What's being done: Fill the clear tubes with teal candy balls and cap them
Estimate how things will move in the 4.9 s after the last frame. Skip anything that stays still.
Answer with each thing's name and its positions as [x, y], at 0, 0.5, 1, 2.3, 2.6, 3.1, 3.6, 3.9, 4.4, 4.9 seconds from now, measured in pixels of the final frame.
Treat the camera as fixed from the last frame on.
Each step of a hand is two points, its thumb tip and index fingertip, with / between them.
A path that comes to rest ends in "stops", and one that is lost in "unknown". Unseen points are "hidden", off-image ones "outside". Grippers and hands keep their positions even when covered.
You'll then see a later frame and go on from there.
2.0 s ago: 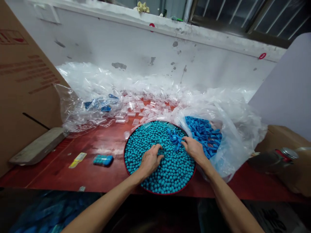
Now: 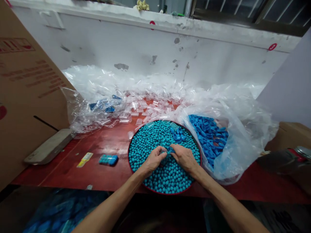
clear candy tube with blue cap: [166, 153] [165, 152] [165, 155] [166, 158] [166, 160] [167, 162] [166, 163] [165, 167] [125, 151] [108, 148]
left hand: [168, 153]/[167, 152] [168, 152]/[167, 152] [169, 157]/[167, 148] [169, 160]/[168, 154] [170, 159]/[169, 149] [171, 160]/[171, 154] [170, 164]/[169, 153] [170, 165]/[169, 161] [131, 151]/[130, 146] [129, 145]/[127, 140]
right hand: [174, 152]/[172, 146] [173, 155]/[167, 148] [172, 155]/[167, 152] [177, 154]/[173, 144] [164, 181]/[168, 148] [165, 171]/[167, 151] [163, 178]/[163, 154] [161, 181]/[162, 156] [170, 161]/[168, 151] [183, 136]/[182, 132]

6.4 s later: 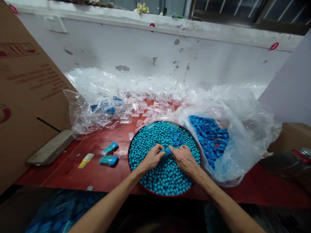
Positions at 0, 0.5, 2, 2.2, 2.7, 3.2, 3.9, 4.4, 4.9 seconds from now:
clear candy tube with blue cap: [164, 152] [165, 153] [163, 162] [163, 165] [161, 167] [130, 157] [115, 152] stops
clear candy tube with blue cap: hidden hidden hidden hidden hidden hidden [161, 145] [163, 148] [162, 151]
left hand: [165, 153]/[165, 152] [167, 153]/[166, 147] [167, 160]/[167, 150] [169, 161]/[168, 154] [167, 160]/[166, 158] [137, 156]/[136, 148] [164, 149]/[163, 143] [165, 151]/[164, 149] [165, 153]/[164, 152]
right hand: [175, 155]/[169, 147] [173, 153]/[167, 148] [162, 179]/[164, 150] [162, 177]/[163, 152] [157, 178]/[163, 154] [169, 160]/[167, 150] [187, 143]/[184, 140] [180, 151]/[179, 150] [173, 154]/[167, 148]

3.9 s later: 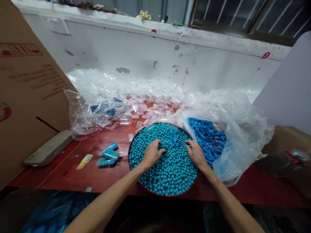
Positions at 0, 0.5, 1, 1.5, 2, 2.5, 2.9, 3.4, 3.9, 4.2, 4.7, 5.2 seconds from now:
clear candy tube with blue cap: [161, 146] [163, 149] [162, 152] [163, 154] [164, 155] [164, 157] [165, 158] [167, 165] [147, 157] [115, 152] [115, 166] [115, 166]
left hand: [164, 150]/[162, 144] [165, 152]/[164, 150] [165, 154]/[163, 153] [164, 157]/[163, 152] [168, 158]/[167, 147] [168, 158]/[167, 153] [168, 161]/[168, 150] [171, 161]/[170, 157] [150, 158]/[150, 152] [123, 149]/[123, 144] [163, 149]/[161, 143] [165, 149]/[164, 145]
right hand: [186, 145]/[183, 142] [179, 152]/[178, 151] [172, 155]/[167, 149] [172, 156]/[167, 154] [171, 155]/[167, 153] [174, 159]/[170, 153] [166, 170]/[165, 151] [162, 176]/[166, 153] [164, 173]/[166, 151] [180, 143]/[176, 138] [175, 143]/[174, 139] [175, 147]/[173, 147]

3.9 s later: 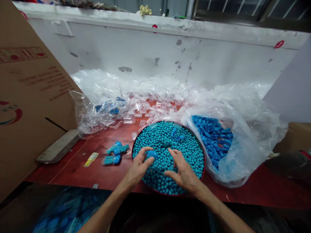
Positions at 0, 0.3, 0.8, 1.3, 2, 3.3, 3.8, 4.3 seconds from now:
clear candy tube with blue cap: [150, 156] [119, 151] [119, 164] stops
clear candy tube with blue cap: hidden hidden [165, 144] [167, 143] [166, 148] [167, 156] [170, 159] [172, 163]
left hand: [153, 157]/[153, 151] [127, 148]/[126, 143] [166, 148]/[165, 141] [168, 148]/[167, 144] [169, 150]/[167, 148] [169, 156]/[168, 152] [173, 158]/[172, 148] [175, 158]/[175, 155]
right hand: [168, 172]/[169, 150] [184, 142]/[180, 137] [179, 142]/[177, 138] [179, 146]/[176, 146] [180, 148]/[174, 143] [176, 158]/[171, 154] [169, 175]/[170, 149] [166, 172]/[173, 151]

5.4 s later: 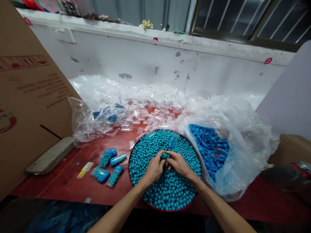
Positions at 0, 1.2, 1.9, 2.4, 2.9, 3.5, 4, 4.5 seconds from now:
clear candy tube with blue cap: [165, 157] [166, 161] [167, 163] [167, 164] [167, 167] [166, 169] [169, 174] [169, 180]
left hand: [164, 161]/[167, 153] [165, 165]/[165, 161] [168, 165]/[168, 158] [170, 168]/[169, 159] [170, 173]/[170, 160] [170, 173]/[169, 166] [173, 173]/[173, 165] [174, 176]/[175, 172]
right hand: [168, 159]/[163, 153] [174, 160]/[170, 158] [176, 164]/[169, 158] [173, 165]/[169, 163] [173, 169]/[170, 168] [176, 168]/[173, 159] [164, 191]/[167, 162] [164, 189]/[170, 167]

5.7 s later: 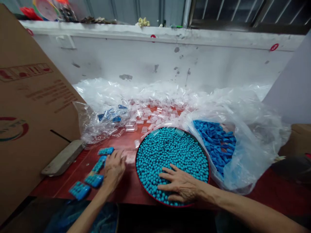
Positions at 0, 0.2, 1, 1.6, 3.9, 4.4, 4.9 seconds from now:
bunch of empty clear tubes: hidden hidden hidden hidden [158, 105] [159, 110] [162, 118]
left hand: [125, 156]/[126, 151] [148, 145]/[150, 141] [157, 152]/[161, 147] [137, 150]/[137, 145] [153, 102]/[153, 103] [158, 105]/[159, 110] [163, 123]/[164, 122]
right hand: [170, 200]/[159, 189] [164, 180]/[158, 169] [176, 150]/[168, 145] [194, 166]/[193, 156] [162, 103]/[162, 105] [163, 110]/[162, 113] [165, 116]/[164, 119]

